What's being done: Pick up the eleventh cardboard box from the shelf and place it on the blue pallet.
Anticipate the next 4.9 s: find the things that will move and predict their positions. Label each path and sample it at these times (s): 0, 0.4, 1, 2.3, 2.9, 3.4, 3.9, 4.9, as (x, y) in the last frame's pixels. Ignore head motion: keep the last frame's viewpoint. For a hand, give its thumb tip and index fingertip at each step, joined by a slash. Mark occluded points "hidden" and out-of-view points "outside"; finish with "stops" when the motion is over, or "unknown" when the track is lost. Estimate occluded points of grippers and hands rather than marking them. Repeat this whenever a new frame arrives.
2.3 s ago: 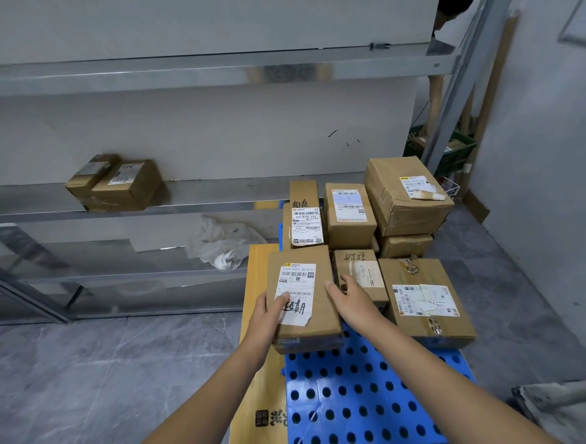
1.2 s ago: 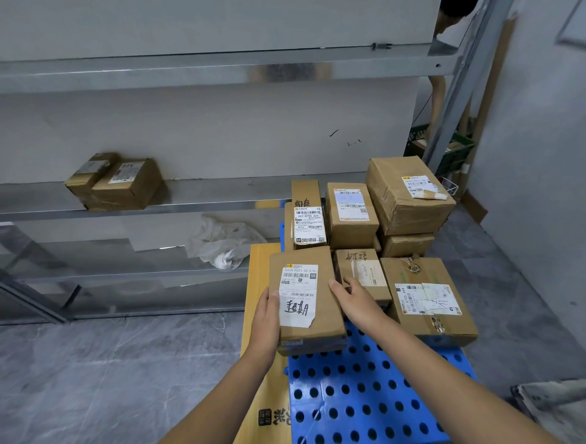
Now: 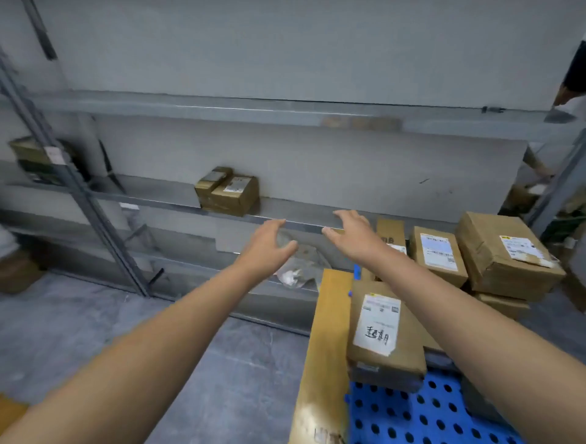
narrow cardboard box with small red sticker: (211, 185) (211, 185) (211, 185) (207, 183) (183, 186) (178, 184) (236, 235) (520, 342)
left hand: (295, 240)/(284, 218) (147, 207)/(141, 183) (131, 190)/(134, 170) (203, 179)/(202, 177) (177, 183)/(182, 177) (169, 182)/(176, 170) (218, 232)/(238, 212) (496, 337)/(507, 295)
right hand: (324, 227)/(336, 213) (176, 206)/(193, 193) (163, 185)/(180, 179) (208, 177)/(212, 181) (181, 175)/(192, 177) (178, 177)/(187, 176) (232, 232)/(247, 225) (551, 346)/(560, 335)

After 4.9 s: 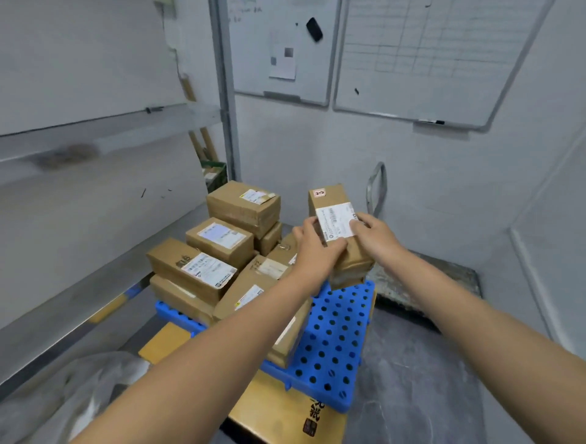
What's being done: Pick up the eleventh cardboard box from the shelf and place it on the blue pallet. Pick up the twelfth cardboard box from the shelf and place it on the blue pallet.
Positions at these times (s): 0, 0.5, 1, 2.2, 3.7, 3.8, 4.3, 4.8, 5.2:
narrow cardboard box with small red sticker: (339, 233) (295, 237) (280, 249) hidden hidden hidden hidden hidden hidden
left hand: (345, 237)/(319, 216) (294, 231)/(275, 226) (275, 251)/(261, 249) (55, 332)/outside outside outside outside outside outside
right hand: (354, 221)/(345, 215) (301, 221)/(294, 225) (279, 236)/(276, 237) (91, 277)/(71, 256) outside outside outside outside outside

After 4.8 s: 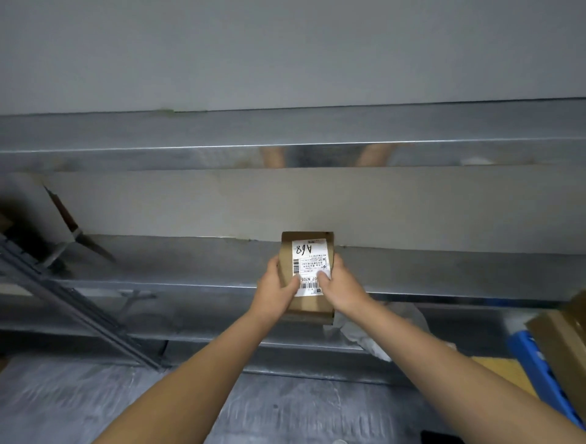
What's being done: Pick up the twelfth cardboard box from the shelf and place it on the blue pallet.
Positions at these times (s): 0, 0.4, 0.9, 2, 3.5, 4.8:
cardboard box marked A68: (308, 275) (329, 326) outside hidden outside outside
left hand: (298, 276)/(285, 256) (315, 337)/(302, 301) outside unknown
right hand: (319, 271)/(325, 260) (343, 332)/(352, 315) outside unknown

